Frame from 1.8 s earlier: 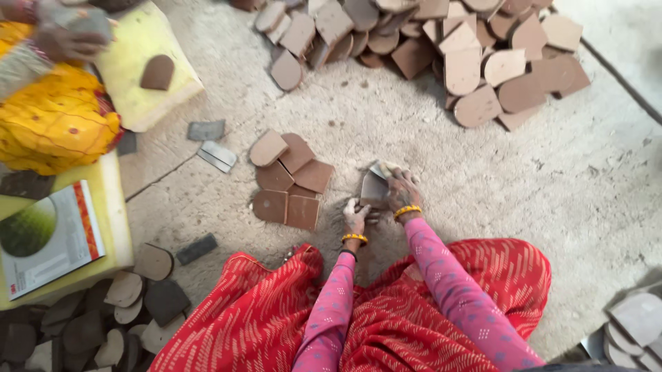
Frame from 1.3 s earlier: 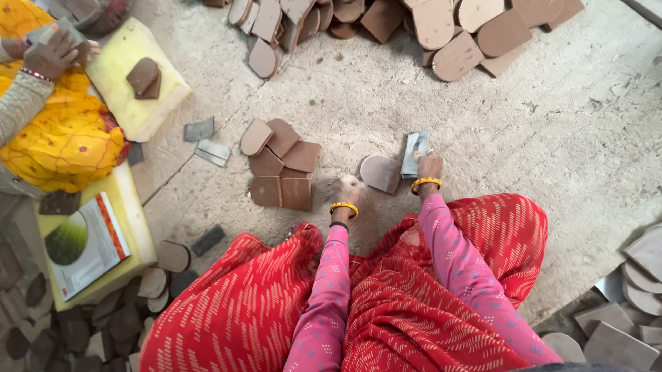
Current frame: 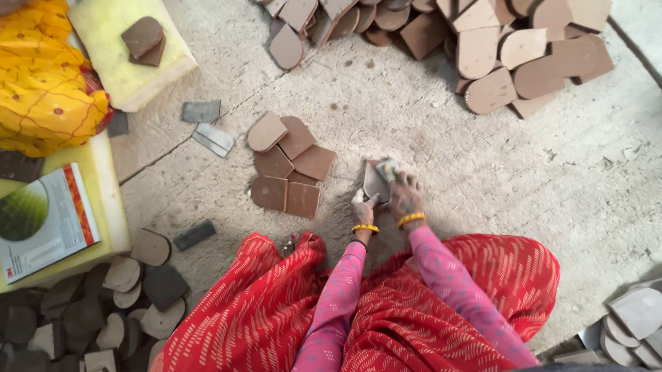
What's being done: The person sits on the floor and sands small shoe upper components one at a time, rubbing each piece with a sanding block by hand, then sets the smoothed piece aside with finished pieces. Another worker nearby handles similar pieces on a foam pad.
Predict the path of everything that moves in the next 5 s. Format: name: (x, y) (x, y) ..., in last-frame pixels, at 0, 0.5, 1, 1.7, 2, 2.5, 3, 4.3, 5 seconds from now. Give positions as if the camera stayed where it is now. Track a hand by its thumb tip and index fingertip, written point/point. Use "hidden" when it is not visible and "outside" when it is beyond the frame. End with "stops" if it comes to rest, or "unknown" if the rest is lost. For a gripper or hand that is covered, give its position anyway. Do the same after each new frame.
grey-beige rounded shoe piece: (374, 184) (379, 175) (385, 173) (373, 181) (380, 172) (379, 172) (381, 172) (375, 177) (375, 177)
grey sanding block: (386, 169) (385, 183) (381, 184) (373, 164) (389, 179) (388, 180) (394, 184) (377, 159) (377, 157)
right hand: (394, 191)/(390, 176) (397, 201)/(382, 180) (391, 204)/(380, 182) (383, 178)/(374, 162) (394, 198)/(387, 181) (397, 200)/(392, 186) (398, 201)/(399, 189) (381, 177)/(379, 168) (381, 180)/(378, 168)

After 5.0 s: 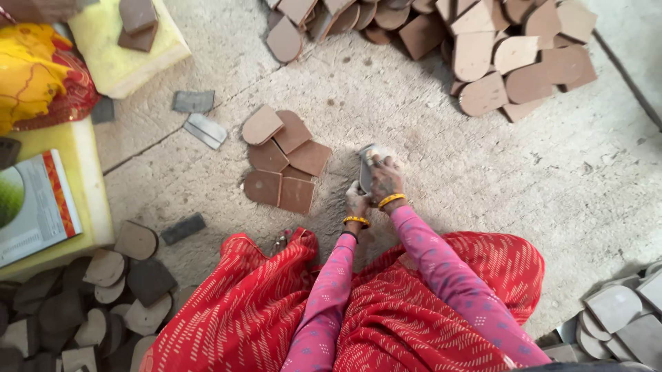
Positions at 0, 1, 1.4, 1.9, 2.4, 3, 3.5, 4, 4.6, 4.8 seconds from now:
grey-beige rounded shoe piece: (366, 175) (373, 172) (373, 172) (377, 171) (377, 170) (378, 179) (380, 171) (379, 179) (387, 178) (380, 181)
grey sanding block: (369, 155) (382, 166) (380, 166) (392, 160) (400, 169) (392, 170) (387, 164) (390, 178) (396, 168) (389, 175)
left hand: (376, 187)/(372, 181) (381, 188)/(373, 176) (381, 188)/(372, 178) (381, 189)/(372, 180) (378, 183)/(365, 173) (383, 183)/(381, 174) (391, 174)/(386, 173) (388, 170)/(385, 170) (388, 179)/(390, 173) (388, 179)/(386, 177)
right hand: (372, 178)/(369, 166) (392, 183)/(381, 168) (387, 184)/(377, 169) (395, 183)/(390, 164) (403, 182)/(401, 168) (399, 188)/(398, 174) (394, 179)/(392, 164) (395, 198)/(397, 179) (399, 182)/(400, 173) (391, 197)/(395, 180)

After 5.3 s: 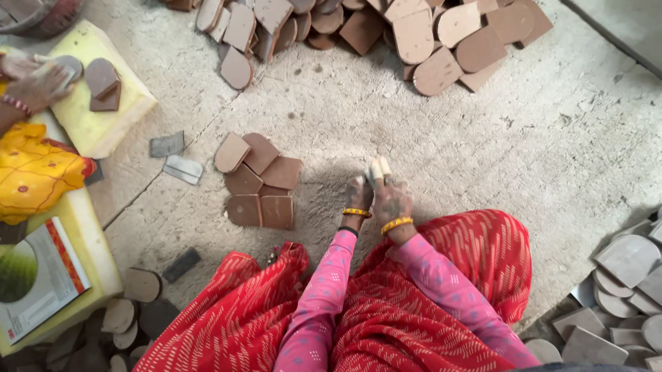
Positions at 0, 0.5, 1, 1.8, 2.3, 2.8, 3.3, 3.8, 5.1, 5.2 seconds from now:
grey-beige rounded shoe piece: (369, 179) (355, 194) (352, 196) (351, 196) (357, 195) (357, 196) (356, 195) (349, 207) (343, 202) (340, 204)
grey sanding block: (373, 173) (364, 181) (362, 186) (358, 188) (362, 189) (364, 184) (367, 177) (350, 194) (351, 189) (345, 194)
left hand: (374, 175)/(374, 177) (363, 195)/(362, 183) (361, 195)/(359, 186) (360, 195)/(361, 190) (358, 196)/(362, 190) (359, 196)/(364, 186) (354, 199)/(356, 188) (347, 206)/(348, 195) (341, 202)/(344, 202) (341, 202)/(343, 201)
right hand: (383, 188)/(383, 175) (370, 202)/(370, 184) (373, 195)/(372, 186) (365, 205)/(363, 189) (370, 207)/(366, 185) (376, 203)/(373, 189) (371, 195)/(369, 186) (353, 210)/(347, 194) (359, 210)/(354, 199) (350, 210)/(344, 191)

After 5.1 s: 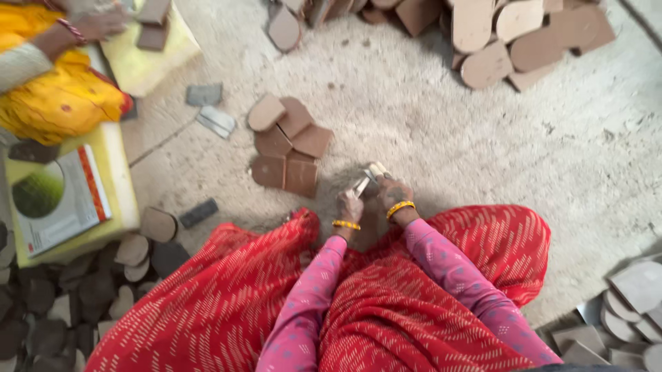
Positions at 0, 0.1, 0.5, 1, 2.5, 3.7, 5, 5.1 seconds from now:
grey sanding block: (372, 174) (366, 176) (366, 171) (359, 180) (377, 169) (382, 178) (368, 185) (374, 176)
left hand: (360, 184)/(362, 185) (359, 184)/(362, 184) (356, 183)/(358, 183) (363, 186)/(360, 186) (374, 184)/(377, 174) (380, 184)/(378, 184) (371, 195)/(373, 194) (368, 196)/(373, 188)
right hand: (376, 196)/(373, 184) (368, 193)/(366, 173) (367, 193)/(366, 179) (369, 192)/(367, 186) (379, 189)/(380, 173) (383, 196)/(389, 182) (373, 208)/(376, 186) (377, 186)/(375, 178)

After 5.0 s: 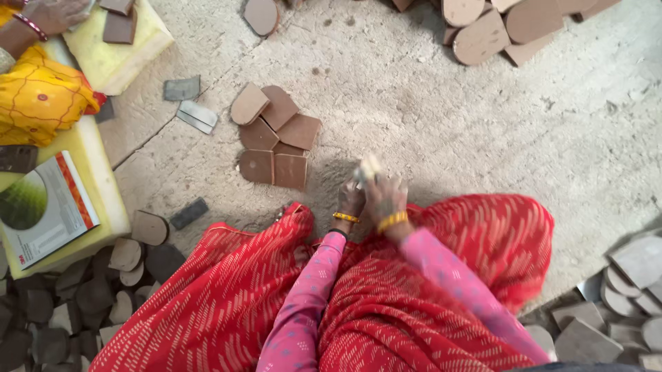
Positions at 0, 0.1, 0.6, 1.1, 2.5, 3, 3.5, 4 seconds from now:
grey-beige rounded shoe piece: (359, 181) (362, 180) (354, 182) (353, 188) (350, 181) (345, 188) (345, 179) (348, 175)
grey sanding block: (362, 172) (368, 161) (360, 165) (358, 168) (353, 168) (349, 179) (350, 169) (362, 154)
left hand: (367, 181)/(368, 179) (363, 182)/(368, 173) (357, 184)/(358, 175) (349, 192)/(351, 182) (359, 181)/(358, 172) (356, 188)/(354, 178) (362, 173)/(361, 170) (358, 167)/(354, 156)
right hand: (369, 194)/(370, 172) (372, 171)/(369, 163) (365, 184)/(366, 163) (366, 179)/(361, 167) (365, 190)/(362, 159) (357, 190)/(356, 179) (365, 188)/(360, 167) (359, 175)/(357, 154)

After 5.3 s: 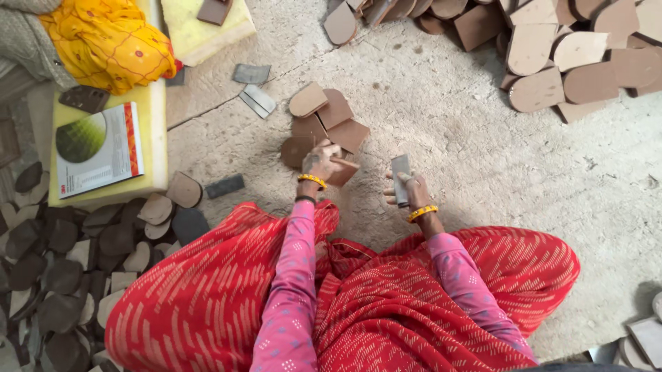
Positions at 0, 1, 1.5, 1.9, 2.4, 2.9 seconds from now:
grey sanding block: (401, 179) (403, 154) (399, 153) (407, 164) (403, 160) (399, 154)
brown rounded shoe piece: (340, 170) (392, 177) stops
left hand: (337, 165)/(335, 156) (394, 183)/(394, 175) (387, 172)/(387, 169) stops
right hand: (401, 168)/(393, 168) (406, 171)/(408, 168) (407, 169)/(405, 165) (419, 182)/(415, 171) (409, 180)/(404, 175) (406, 172)/(406, 167)

